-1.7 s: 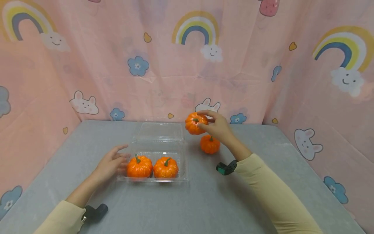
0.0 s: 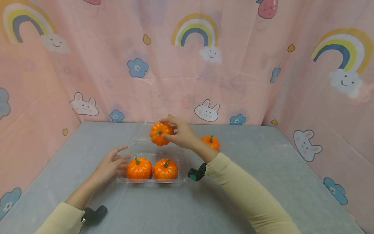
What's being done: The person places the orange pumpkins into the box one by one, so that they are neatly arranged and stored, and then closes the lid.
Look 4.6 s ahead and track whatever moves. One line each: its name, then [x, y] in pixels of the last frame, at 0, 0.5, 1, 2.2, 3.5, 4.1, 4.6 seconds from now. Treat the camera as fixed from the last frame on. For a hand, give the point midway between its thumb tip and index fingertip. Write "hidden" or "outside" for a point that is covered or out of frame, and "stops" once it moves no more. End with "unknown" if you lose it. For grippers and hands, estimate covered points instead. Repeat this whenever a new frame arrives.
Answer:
small orange pumpkin: [161, 134] [152, 140] [147, 145] [145, 149] stops
right hand: [167, 129] [158, 135] [153, 143] [151, 146] [150, 146] stops

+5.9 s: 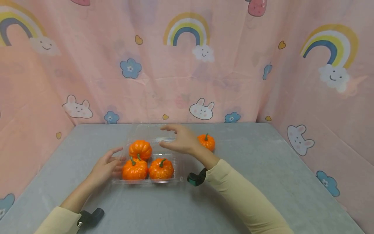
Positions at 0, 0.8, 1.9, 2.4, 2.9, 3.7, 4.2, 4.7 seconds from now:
right hand: [166, 136] [183, 127] [207, 125] [213, 131] [215, 136] stops

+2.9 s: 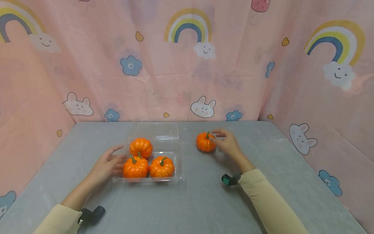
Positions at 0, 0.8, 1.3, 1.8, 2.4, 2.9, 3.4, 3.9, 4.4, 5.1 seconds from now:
small orange pumpkin: [206, 142] [205, 142] [206, 142] [205, 142] [201, 138] [195, 134] [188, 133] [180, 135] [173, 139] [169, 142]
right hand: [216, 135] [215, 137] [215, 137] [214, 136] [210, 132] [204, 129] [196, 129] [188, 132] [181, 137] [177, 141]

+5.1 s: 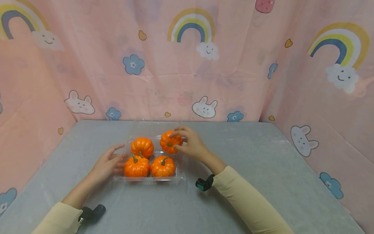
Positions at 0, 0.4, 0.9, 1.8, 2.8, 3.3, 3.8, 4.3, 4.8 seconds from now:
right hand: [178, 141] [176, 144] [175, 145] [175, 143] [188, 133] stops

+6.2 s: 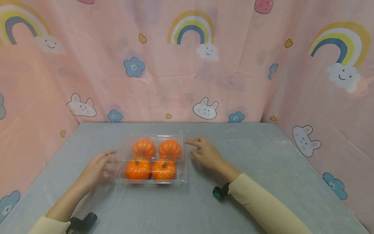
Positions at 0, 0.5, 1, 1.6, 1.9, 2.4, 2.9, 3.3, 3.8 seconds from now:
left hand: [121, 152] [124, 164] [124, 174] [124, 179] stops
right hand: [193, 146] [196, 155] [192, 176] [191, 179] stops

